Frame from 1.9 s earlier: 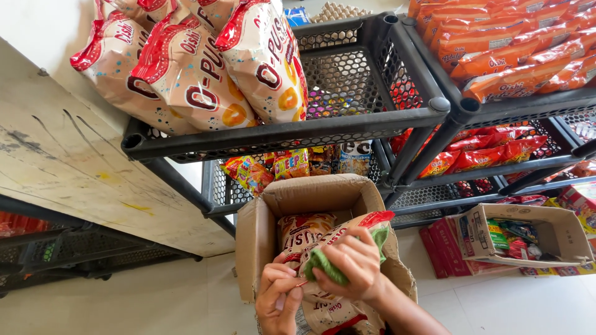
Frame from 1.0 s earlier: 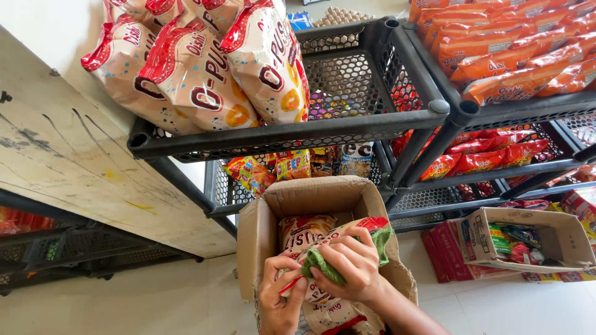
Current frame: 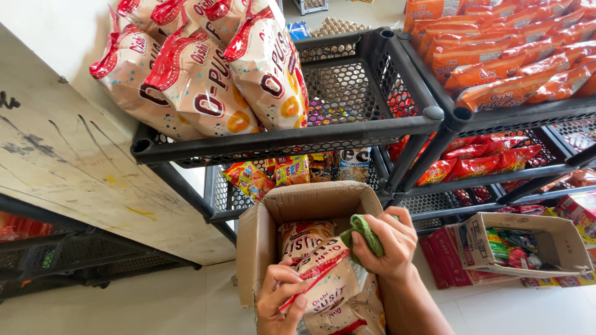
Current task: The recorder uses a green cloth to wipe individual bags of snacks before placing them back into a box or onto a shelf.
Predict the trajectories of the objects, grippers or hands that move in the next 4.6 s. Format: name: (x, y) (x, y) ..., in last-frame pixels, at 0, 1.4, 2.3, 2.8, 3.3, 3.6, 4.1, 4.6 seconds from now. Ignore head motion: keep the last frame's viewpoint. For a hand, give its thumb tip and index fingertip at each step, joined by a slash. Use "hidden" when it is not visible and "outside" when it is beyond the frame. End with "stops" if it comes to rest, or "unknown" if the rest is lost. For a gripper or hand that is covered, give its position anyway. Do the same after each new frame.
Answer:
green cloth: (363, 235) (315, 258) (305, 249) (334, 220) (298, 254) (305, 248) (311, 240) (292, 269)
beige and red O-Pusit snack bag: (326, 277) (309, 253) (303, 257) (306, 262) (308, 250) (311, 247) (310, 243) (321, 247)
left hand: (305, 296)/(313, 288) (285, 283)/(301, 267) (283, 298)/(304, 281) (292, 307)/(299, 282) (294, 308)/(302, 288) (298, 314)/(303, 288) (303, 307)/(309, 277) (296, 293)/(298, 280)
right hand: (354, 230)/(360, 219) (327, 237)/(313, 223) (297, 260)/(289, 242) (334, 208)/(332, 199) (285, 265)/(281, 252) (298, 255)/(295, 242) (307, 238)/(307, 225) (289, 265)/(284, 255)

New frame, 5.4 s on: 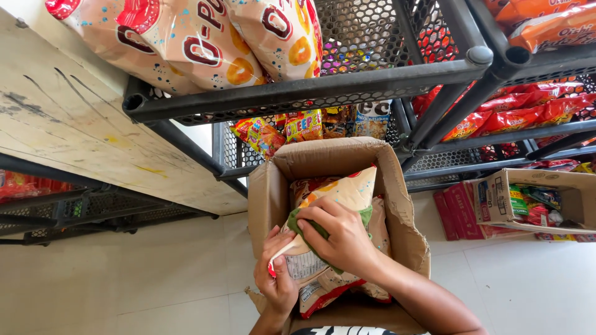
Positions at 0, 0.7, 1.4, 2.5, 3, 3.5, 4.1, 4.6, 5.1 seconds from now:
green cloth: (312, 227) (322, 220) (322, 206) (357, 176) (286, 261) (294, 266) (295, 272) (315, 245) (313, 247)
beige and red O-Pusit snack bag: (326, 221) (318, 231) (311, 241) (317, 234) (328, 220) (331, 227) (332, 233) (317, 250) (320, 242)
left hand: (281, 255)/(293, 241) (279, 264)/(291, 251) (278, 266)/(291, 255) (275, 265)/(287, 255) (288, 279)/(281, 246) (302, 276)/(285, 269) (280, 281)/(275, 277) (267, 276)/(263, 275) (291, 256)/(285, 234)
right hand: (302, 224)/(300, 218) (310, 223)/(310, 215) (312, 206)/(313, 199) (356, 164)/(358, 157) (275, 293)/(274, 238) (286, 299)/(281, 246) (294, 297)/(278, 256) (309, 258)/(299, 230) (313, 251)/(300, 229)

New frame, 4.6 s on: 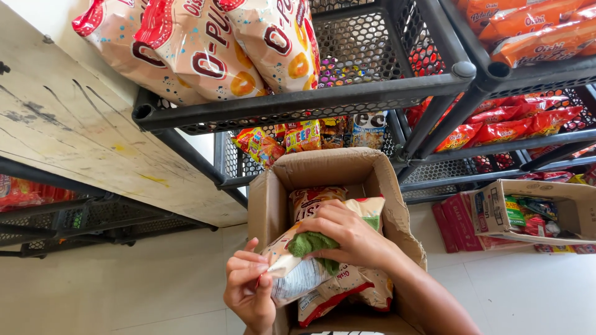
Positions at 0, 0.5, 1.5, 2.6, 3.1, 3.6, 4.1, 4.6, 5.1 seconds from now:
green cloth: (315, 245) (313, 245) (321, 239) (317, 239) (305, 236) (314, 241) stops
beige and red O-Pusit snack bag: (317, 249) (319, 242) (315, 242) (304, 240) (274, 234) (287, 237) (298, 237) stops
left hand: (269, 273)/(265, 273) (292, 255)/(287, 233) (288, 249)/(289, 226) (276, 235)/(278, 223) (277, 242)/(273, 241) (274, 241)/(266, 224) (284, 239)/(286, 222) (277, 235)/(282, 229) (283, 239)/(283, 232)
right hand: (309, 257)/(299, 230) (313, 250)/(301, 229) (319, 243)/(299, 223) (315, 242)/(298, 221) (300, 253)/(296, 208) (313, 241)/(300, 222) (315, 239)/(303, 224) (306, 252)/(299, 212) (308, 251)/(301, 215)

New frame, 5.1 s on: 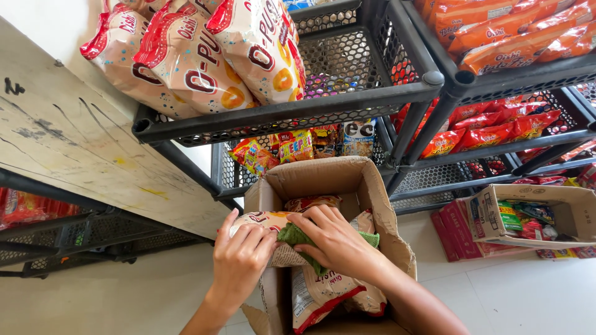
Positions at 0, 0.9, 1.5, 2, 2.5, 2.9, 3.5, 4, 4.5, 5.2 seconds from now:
green cloth: (303, 238) (300, 243) (299, 242) (301, 243) (314, 236) (356, 222) (364, 199) (360, 177) (324, 227) (317, 203)
beige and red O-Pusit snack bag: (284, 236) (285, 238) (283, 235) (283, 233) (274, 229) (299, 229) (327, 226) (331, 230) (329, 219) (320, 236)
left hand: (274, 239)/(274, 232) (268, 242)/(272, 227) (269, 243)/(272, 227) (271, 244)/(277, 230) (261, 239)/(262, 229) (276, 243)/(274, 233) (315, 237)/(311, 216) (312, 239)/(318, 218) (302, 251)/(299, 256) (310, 253)/(309, 227)
right hand: (297, 249)/(290, 215) (303, 246)/(288, 228) (302, 245)/(288, 228) (308, 246)/(291, 228) (313, 247)/(310, 211) (365, 230)/(353, 207) (373, 206)/(362, 181) (359, 186)/(361, 155) (291, 229)/(289, 219) (314, 200)/(313, 191)

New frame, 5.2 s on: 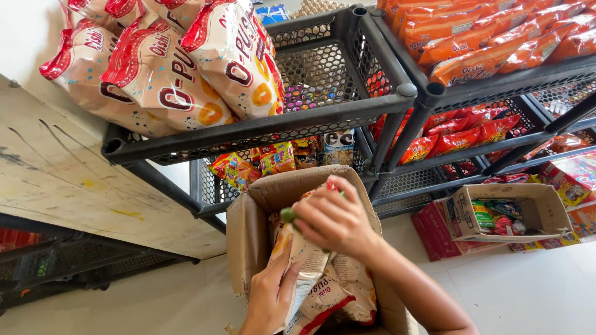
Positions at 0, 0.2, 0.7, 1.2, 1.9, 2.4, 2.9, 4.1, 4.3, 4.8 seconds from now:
green cloth: (300, 218) (311, 228) (311, 232) (344, 201) (339, 220) (309, 243) (305, 227) (301, 265) (302, 275) (302, 274)
beige and red O-Pusit snack bag: (305, 249) (307, 249) (305, 246) (308, 250) (318, 257) (321, 246) (304, 259) (309, 242) (308, 244) (317, 248)
left hand: (297, 268)/(294, 242) (298, 268)/(297, 260) (298, 271)/(298, 263) (299, 274)/(294, 248) (307, 280)/(302, 249) (317, 268)/(299, 239) (294, 258)/(288, 252) (306, 277)/(304, 275) (295, 284)/(296, 280) (298, 285)/(296, 274)
right hand: (297, 215)/(295, 206) (287, 229)/(285, 223) (286, 244)/(283, 236) (349, 191)/(350, 179) (338, 211)/(336, 206) (298, 241)/(305, 229) (303, 222)/(301, 210) (296, 267)/(293, 245) (299, 285)/(290, 254) (294, 277)/(294, 253)

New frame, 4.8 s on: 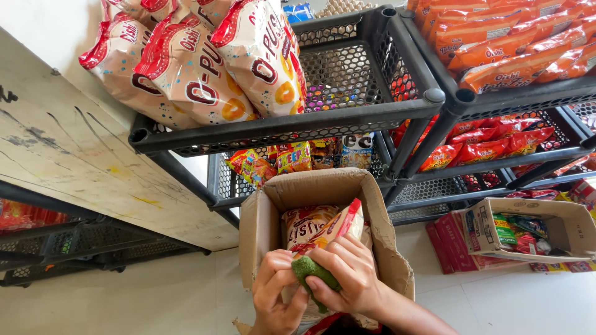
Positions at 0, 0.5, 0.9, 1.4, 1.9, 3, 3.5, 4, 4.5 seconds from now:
green cloth: (315, 275) (314, 267) (312, 268) (310, 277) (310, 270) (323, 268) (309, 277) (323, 272) (332, 273)
beige and red O-Pusit snack bag: (331, 251) (331, 255) (323, 250) (334, 257) (324, 259) (330, 268) (328, 267) (317, 277) (315, 278)
left hand: (310, 286)/(308, 275) (310, 281)/(312, 273) (298, 275)/(296, 274) (297, 281)/(298, 276) (289, 275)/(291, 271) (302, 278)/(307, 268) (299, 279)/(301, 271) (293, 278)/(299, 271) (291, 274)/(295, 270)
right hand: (307, 278)/(308, 254) (317, 277)/(303, 244) (312, 288)/(300, 251) (307, 284)/(305, 258) (308, 290)/(302, 249) (311, 275)/(315, 242) (309, 289)/(297, 258) (321, 281)/(312, 257) (327, 277)/(319, 252)

